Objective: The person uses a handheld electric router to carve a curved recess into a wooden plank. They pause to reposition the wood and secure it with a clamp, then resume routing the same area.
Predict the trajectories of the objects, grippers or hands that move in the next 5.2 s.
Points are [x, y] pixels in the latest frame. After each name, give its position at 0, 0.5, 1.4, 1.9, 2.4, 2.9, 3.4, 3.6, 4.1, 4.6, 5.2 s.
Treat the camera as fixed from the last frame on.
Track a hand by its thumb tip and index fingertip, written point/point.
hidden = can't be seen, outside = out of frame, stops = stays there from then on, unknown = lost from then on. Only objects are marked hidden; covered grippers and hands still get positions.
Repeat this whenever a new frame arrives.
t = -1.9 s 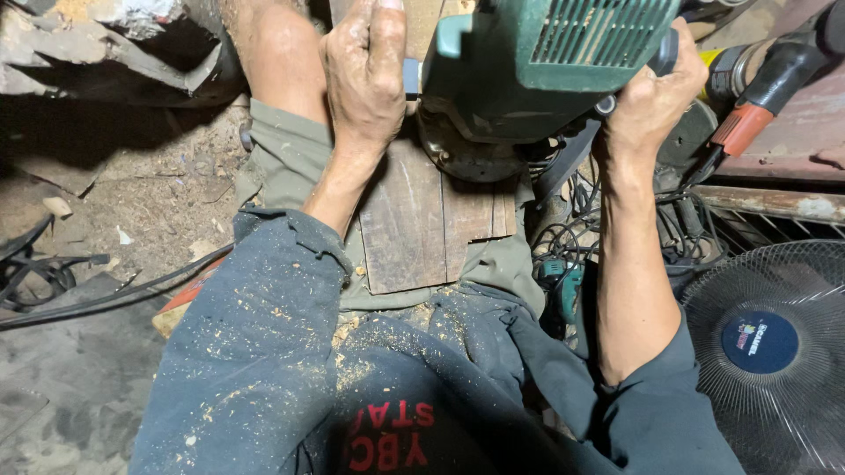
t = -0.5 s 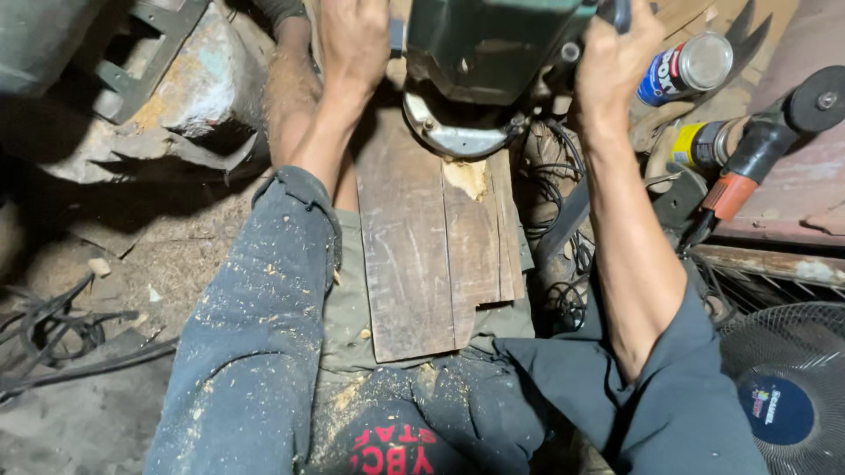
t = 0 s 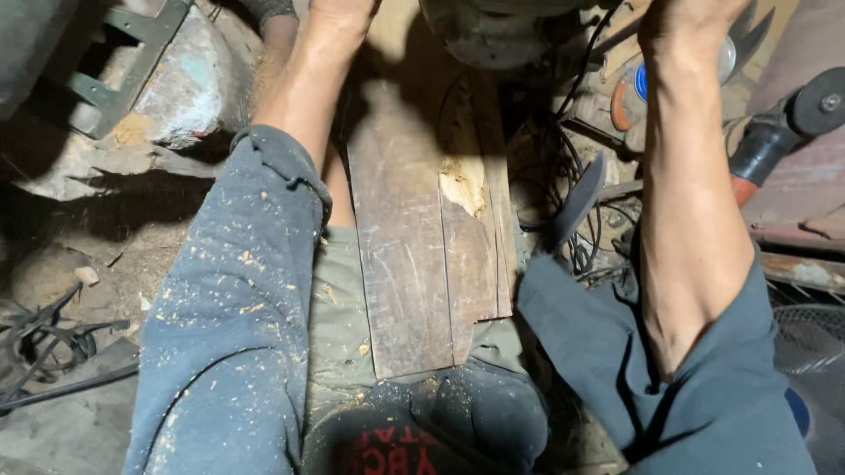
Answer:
green electric router: [483, 51] [491, 43] [488, 46] [488, 59] [487, 55] [495, 27] [492, 35] [494, 36] [494, 39] [500, 48] [504, 60]

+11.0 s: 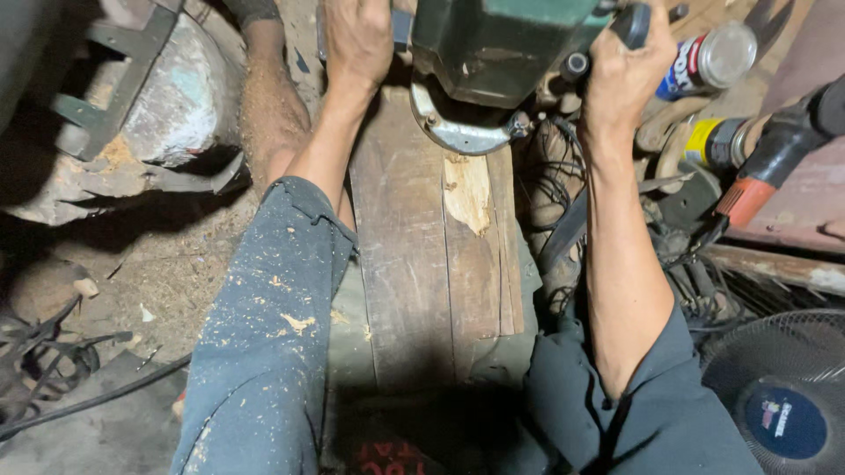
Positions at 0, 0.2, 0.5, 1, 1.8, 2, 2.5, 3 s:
green electric router: [499, 53] [492, 43] [480, 45] [485, 50] [488, 85] [494, 81] [488, 73] [487, 70]
right hand: [609, 16]/[614, 3] [601, 20]/outside [597, 21]/[601, 7] [596, 19]/[599, 1] [597, 54]/[604, 54] [604, 48]/[608, 51] [602, 36]/[605, 17] [596, 37]/[602, 34]

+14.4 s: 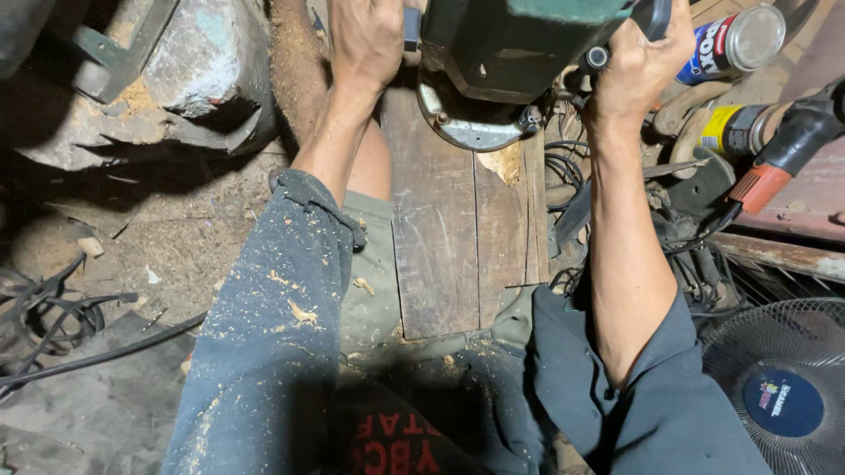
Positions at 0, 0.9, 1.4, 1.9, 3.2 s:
green electric router: [504, 53] [507, 17] [500, 27] [516, 7] [516, 40]
left hand: outside/[390, 2] outside outside outside outside
right hand: [624, 24]/outside outside outside [615, 1]/[625, 7] [614, 25]/[617, 23]

